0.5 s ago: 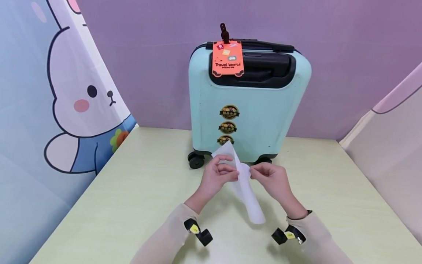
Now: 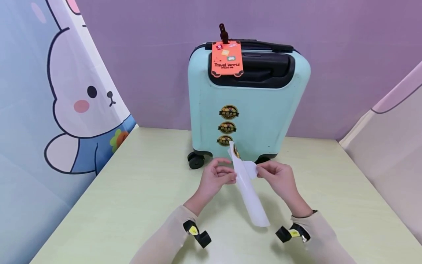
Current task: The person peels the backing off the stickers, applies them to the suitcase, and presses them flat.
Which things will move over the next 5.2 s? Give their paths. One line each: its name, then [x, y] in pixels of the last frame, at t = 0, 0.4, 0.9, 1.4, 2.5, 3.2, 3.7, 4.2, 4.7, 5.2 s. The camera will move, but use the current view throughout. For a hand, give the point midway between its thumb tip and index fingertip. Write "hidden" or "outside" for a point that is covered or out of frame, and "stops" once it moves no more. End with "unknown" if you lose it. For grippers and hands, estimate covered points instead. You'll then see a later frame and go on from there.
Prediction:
white sticker backing sheet: [248, 187] [247, 189] [239, 195] [237, 203] [227, 203] stops
round gold and black sticker: [250, 169] [252, 169] [255, 169] [254, 170] [255, 171] [250, 170] [246, 170] [246, 169] [245, 168] [241, 156]
round gold and black sticker: [236, 152] [235, 154] hidden hidden [245, 181] stops
left hand: [232, 169] [231, 173] [228, 176] [224, 178] [222, 179] [232, 172] [242, 179] [241, 177] [236, 171] [230, 159]

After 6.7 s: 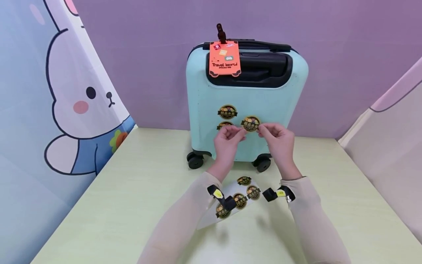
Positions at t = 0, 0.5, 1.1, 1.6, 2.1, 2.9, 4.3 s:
round gold and black sticker: [251, 123] [252, 115] stops
left hand: [241, 130] [244, 125] [242, 123] [241, 123] [239, 125] [237, 131] [232, 171]
right hand: [259, 126] [259, 117] [261, 117] [265, 114] [251, 111] [257, 113] [257, 136]

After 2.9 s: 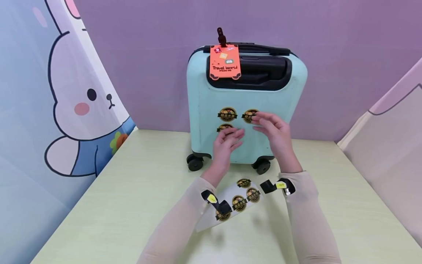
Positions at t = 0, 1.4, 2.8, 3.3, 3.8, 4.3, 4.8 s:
white sticker backing sheet: [226, 203] [226, 203] [228, 204] [227, 197] [228, 191] [228, 187] [229, 186]
round gold and black sticker: [244, 183] [244, 183] [245, 185] [245, 175] [246, 169] [249, 166] [250, 163]
left hand: [237, 133] [231, 173] [233, 179] [234, 175] [232, 168] [237, 167] [236, 164]
right hand: [257, 115] [257, 139] [253, 182] [253, 174] [256, 166] [258, 162] [256, 162]

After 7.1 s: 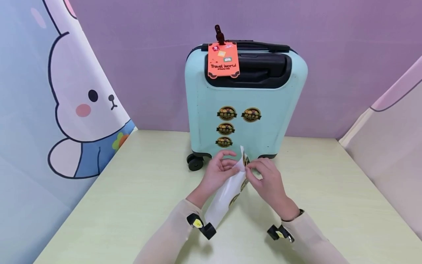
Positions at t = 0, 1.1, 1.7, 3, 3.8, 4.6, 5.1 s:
white sticker backing sheet: [228, 190] [230, 186] [230, 184] [216, 190] [221, 191] stops
round gold and black sticker: [246, 160] [251, 162] [254, 164] [255, 167] [253, 167] [247, 168] [247, 166]
left hand: [237, 163] [232, 162] [229, 163] [227, 178] [232, 169] [240, 168] [237, 166]
right hand: [246, 169] [255, 167] [260, 168] [264, 170] [263, 171] [250, 174] [244, 176]

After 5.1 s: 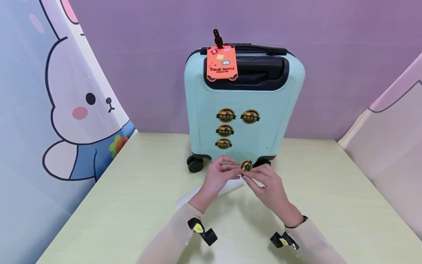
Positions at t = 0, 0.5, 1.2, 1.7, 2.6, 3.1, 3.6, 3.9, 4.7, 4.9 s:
round gold and black sticker: [247, 166] [246, 174] [243, 179] [245, 172] [246, 159] [247, 150] [249, 141] [249, 137] [247, 133] [247, 133]
left hand: [237, 167] [236, 169] [234, 171] [233, 165] [233, 157] [235, 150] [238, 144] stops
right hand: [243, 176] [253, 169] [251, 176] [252, 172] [254, 159] [255, 150] [256, 141] [256, 137] stops

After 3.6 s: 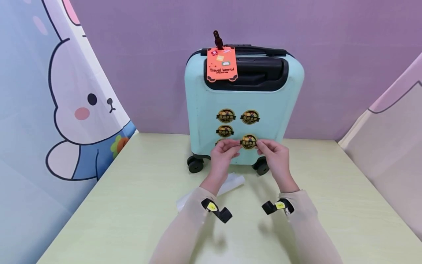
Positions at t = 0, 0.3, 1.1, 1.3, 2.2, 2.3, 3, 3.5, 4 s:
left hand: [238, 144] [237, 142] [237, 141] [237, 142] [237, 142] [237, 142] [233, 144] [229, 149] [233, 162]
right hand: [256, 142] [256, 138] [254, 136] [255, 137] [255, 138] [253, 134] [251, 136] [246, 133] [249, 141]

